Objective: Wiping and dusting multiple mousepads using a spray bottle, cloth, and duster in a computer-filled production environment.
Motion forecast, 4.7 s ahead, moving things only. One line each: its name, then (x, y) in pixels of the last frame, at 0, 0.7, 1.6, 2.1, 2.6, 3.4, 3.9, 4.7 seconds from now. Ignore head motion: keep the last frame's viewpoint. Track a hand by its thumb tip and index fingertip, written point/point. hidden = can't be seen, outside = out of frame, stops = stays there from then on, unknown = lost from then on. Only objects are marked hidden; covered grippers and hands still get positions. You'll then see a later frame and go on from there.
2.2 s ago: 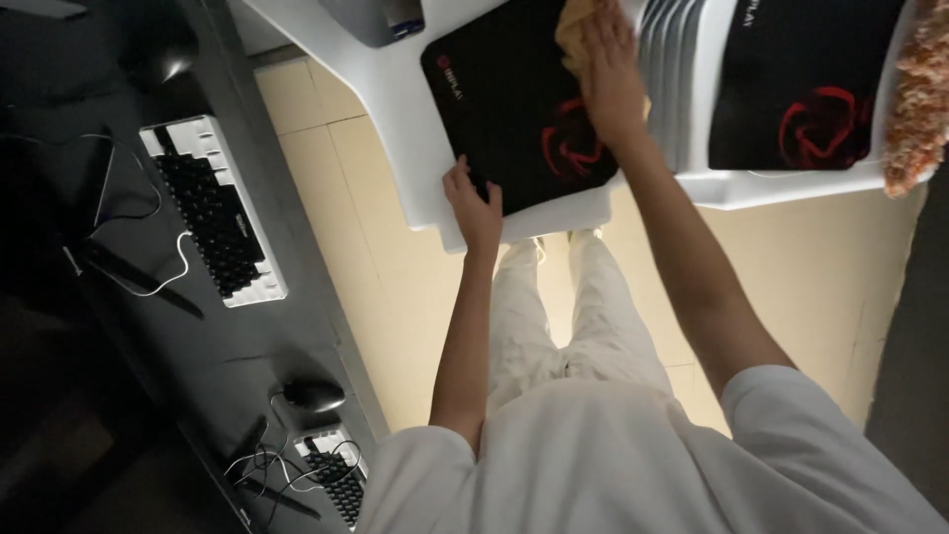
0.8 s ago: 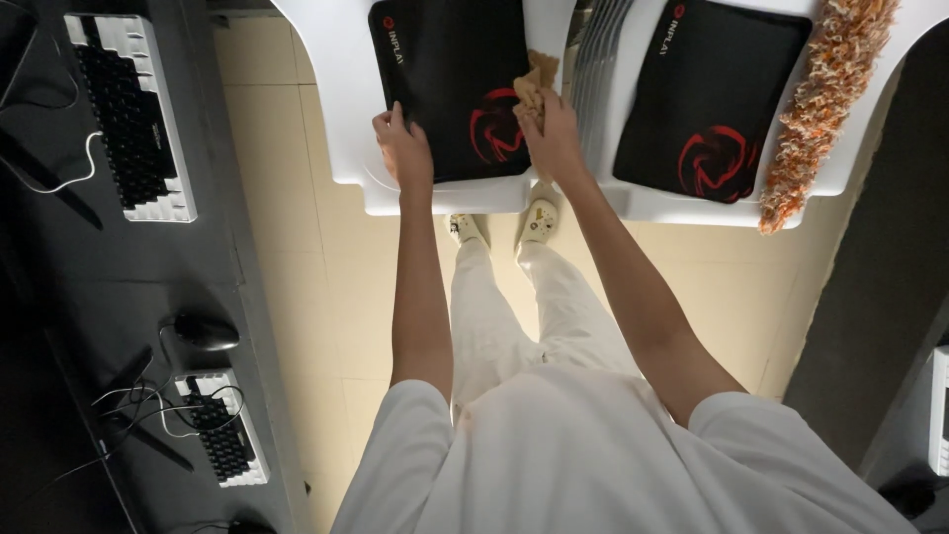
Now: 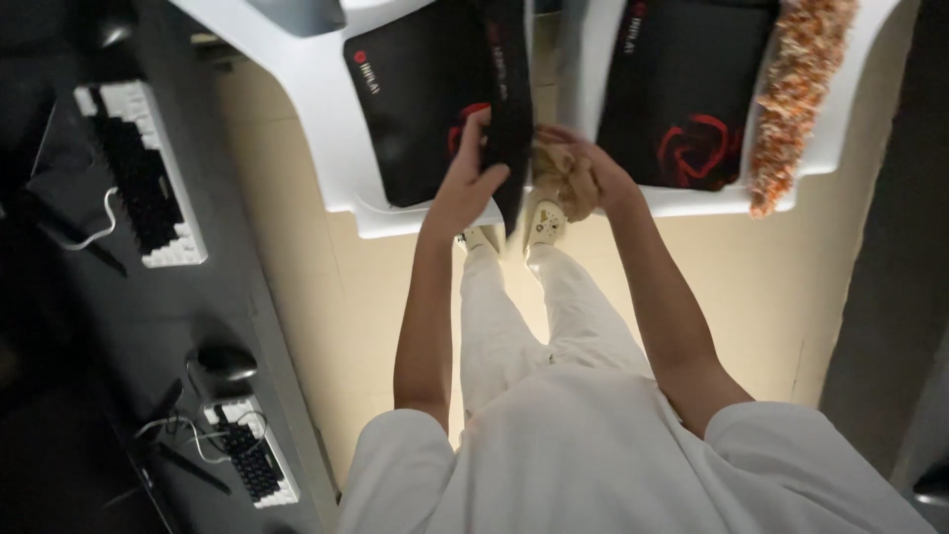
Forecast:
tan cleaning cloth: (565, 175) (733, 166) (432, 143) (373, 102) (421, 91) (494, 75) (472, 175) (658, 207)
black mousepad with red logo: (507, 104) (689, 87) (652, 98) stops
black mousepad with red logo: (418, 101) (418, 101) (418, 101) (418, 101) (418, 101) (418, 101) (408, 118) (605, 140)
left hand: (502, 170)/(484, 110) (615, 93)/(601, 41) (418, 179)/(410, 163) (416, 202)/(393, 178) (408, 201)/(381, 167) (401, 205)/(376, 169) (399, 164)/(389, 159) (545, 147)/(544, 90)
right hand: (566, 138)/(543, 129) (756, 129)/(763, 116) (437, 155)/(440, 116) (362, 101)/(356, 67) unknown

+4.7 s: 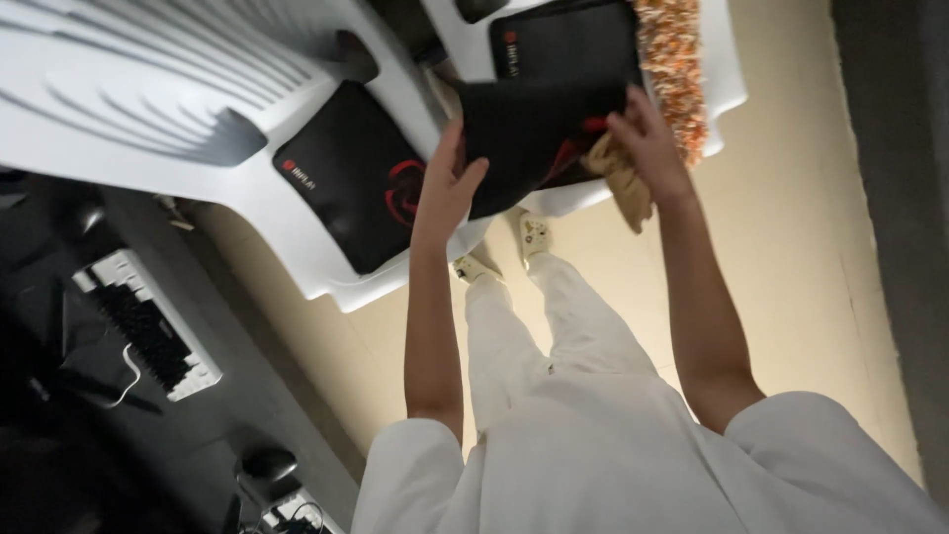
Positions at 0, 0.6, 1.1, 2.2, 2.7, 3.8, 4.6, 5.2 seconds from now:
tan cleaning cloth: (620, 178) (617, 136) (539, 113) (364, 169) (356, 142) (427, 185) (487, 195) (333, 206)
black mousepad with red logo: (540, 136) (578, 69) (591, 94) stops
black mousepad with red logo: (356, 175) (356, 175) (356, 175) (356, 175) (356, 175) (356, 175) (381, 191) (403, 258)
left hand: (484, 164)/(464, 112) (535, 128)/(519, 89) (543, 156)/(530, 126) (394, 257)/(360, 242) (392, 252)/(357, 236) (399, 244)/(381, 240) (393, 251)/(351, 231) (415, 282)/(377, 272)
right hand: (608, 121)/(618, 91) (635, 78)/(635, 74) (557, 73)/(554, 66) (341, 211)/(330, 188) (328, 163)/(316, 138) (436, 201)/(420, 187) (479, 190)/(491, 165) (337, 215)/(334, 212)

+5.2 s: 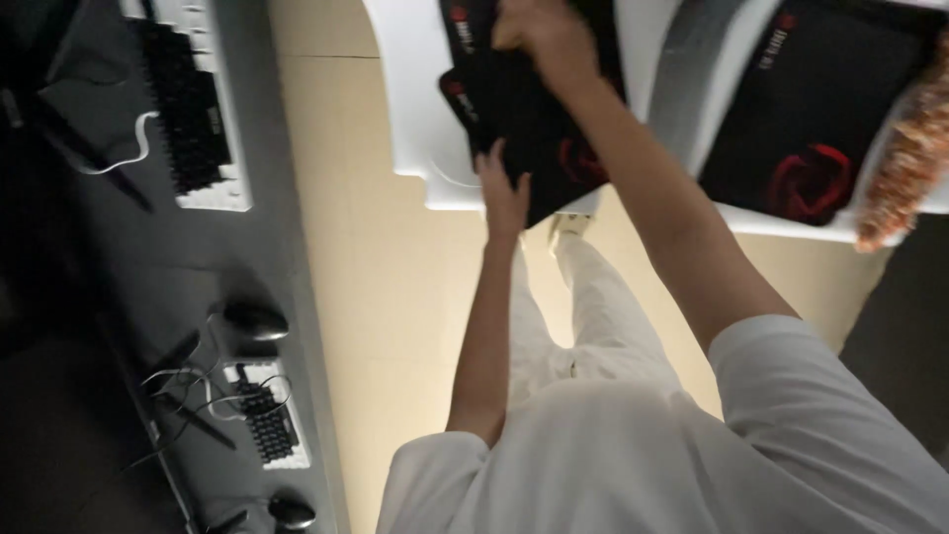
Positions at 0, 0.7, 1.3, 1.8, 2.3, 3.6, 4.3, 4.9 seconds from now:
tan cleaning cloth: (512, 27) (624, 72) (842, 234) (807, 195) (544, 115) (616, 52) (645, 166) (789, 226)
black mousepad with red logo: (531, 136) (561, 126) (875, 126) (836, 116) (836, 116) (836, 116) (836, 116) hidden
black mousepad with red logo: (486, 30) (486, 30) (486, 30) (486, 30) (486, 30) (486, 30) (541, 62) (780, 125)
left hand: (526, 170)/(499, 134) (553, 158)/(521, 111) (847, 193)/(911, 113) (732, 170)/(752, 132) (522, 166)/(504, 131) (525, 155)/(505, 113) (554, 105)/(541, 104) (803, 175)/(854, 130)
right hand: (510, 40)/(505, 36) (642, 47)/(641, 22) (898, 205)/(884, 193) (842, 178)/(839, 167) (524, 133)/(519, 112) (618, 62)/(608, 29) (645, 148)/(637, 140) (829, 191)/(830, 169)

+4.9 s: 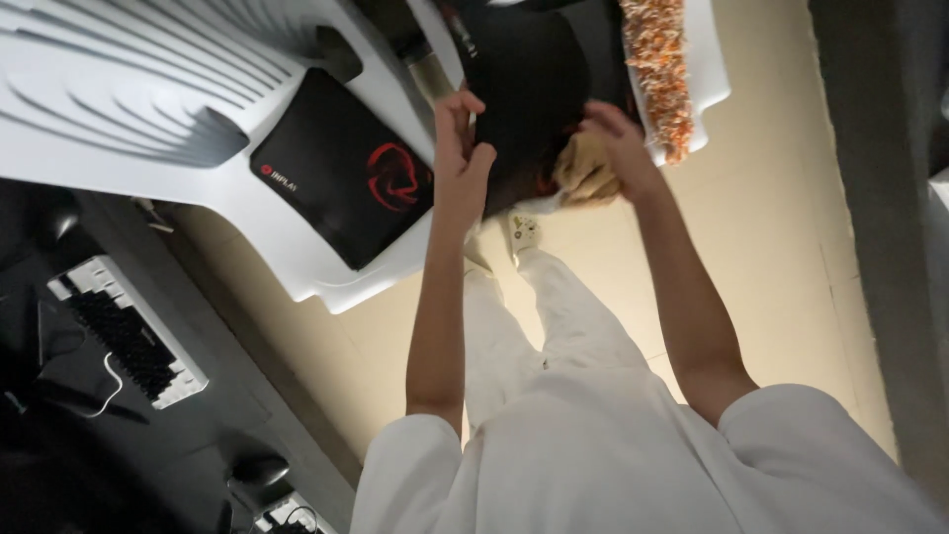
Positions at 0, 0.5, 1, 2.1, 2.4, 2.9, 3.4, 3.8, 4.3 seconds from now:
tan cleaning cloth: (586, 168) (627, 135) (365, 208) (323, 161) (386, 112) (346, 155) (586, 201) (702, 100) (630, 130)
black mousepad with red logo: (526, 101) (596, 64) (579, 71) (579, 71) (579, 71) (579, 71) (579, 71) hidden hidden
black mousepad with red logo: (344, 166) (344, 166) (344, 166) (344, 166) (344, 166) (339, 171) (494, 121) (616, 60) (644, 45)
left hand: (487, 154)/(478, 110) (539, 140)/(538, 115) (384, 233)/(356, 220) (399, 234)/(357, 218) (403, 231)/(367, 219) (370, 211)/(348, 203) (501, 179)/(481, 134) (567, 89)/(569, 41) (546, 142)/(539, 122)
right hand: (587, 127)/(581, 109) (629, 105)/(634, 91) (383, 223)/(363, 201) (350, 188)/(325, 169) (403, 139)/(381, 115) (370, 154)/(343, 143) (564, 164)/(551, 156) (716, 51)/(717, 26) (637, 106)/(642, 92)

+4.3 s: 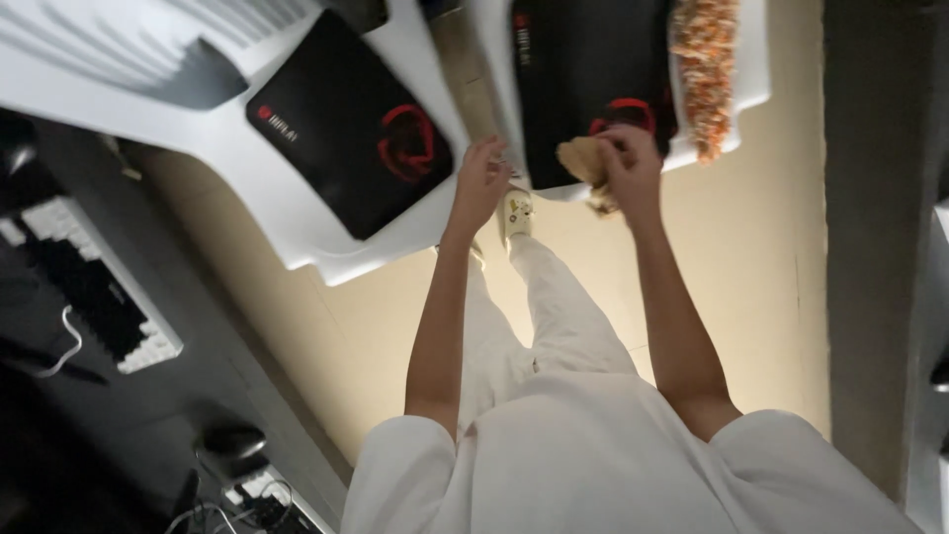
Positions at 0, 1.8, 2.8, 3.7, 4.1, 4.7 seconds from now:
tan cleaning cloth: (589, 168) hidden (460, 173) (635, 183) (696, 140) (561, 142)
black mousepad with red logo: (350, 125) (350, 125) (376, 157) (586, 151) (641, 78) (638, 90)
left hand: (506, 166)/(501, 143) (393, 215)/(354, 187) (395, 210)/(374, 208) (598, 181)/(594, 124) (584, 137)/(574, 101) (493, 168)/(487, 149)

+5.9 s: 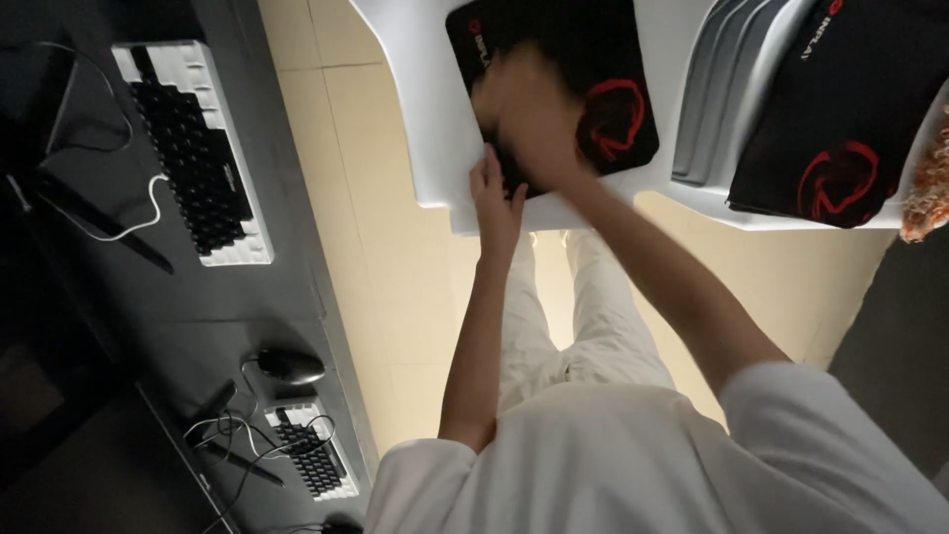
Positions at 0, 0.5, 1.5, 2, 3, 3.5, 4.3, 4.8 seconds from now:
tan cleaning cloth: (500, 89) (591, 4) (781, 287) (844, 228) (577, 175) (523, 106) (617, 156) (644, 165)
black mousepad with red logo: (555, 83) (555, 83) (776, 174) (845, 126) (875, 125) stops
left hand: (522, 183)/(494, 140) (522, 180)/(494, 136) (728, 217)/(740, 190) (748, 149)/(747, 117) (526, 188)/(512, 160) (533, 189)/(511, 153) (529, 194)/(521, 156) (522, 194)/(507, 169)
right hand: (513, 86)/(516, 85) (588, 4)/outside (773, 278)/(757, 228) (876, 194)/(890, 170) (553, 190)/(552, 174) (522, 118)/(516, 97) (598, 188)/(608, 152) (653, 160)/(658, 116)

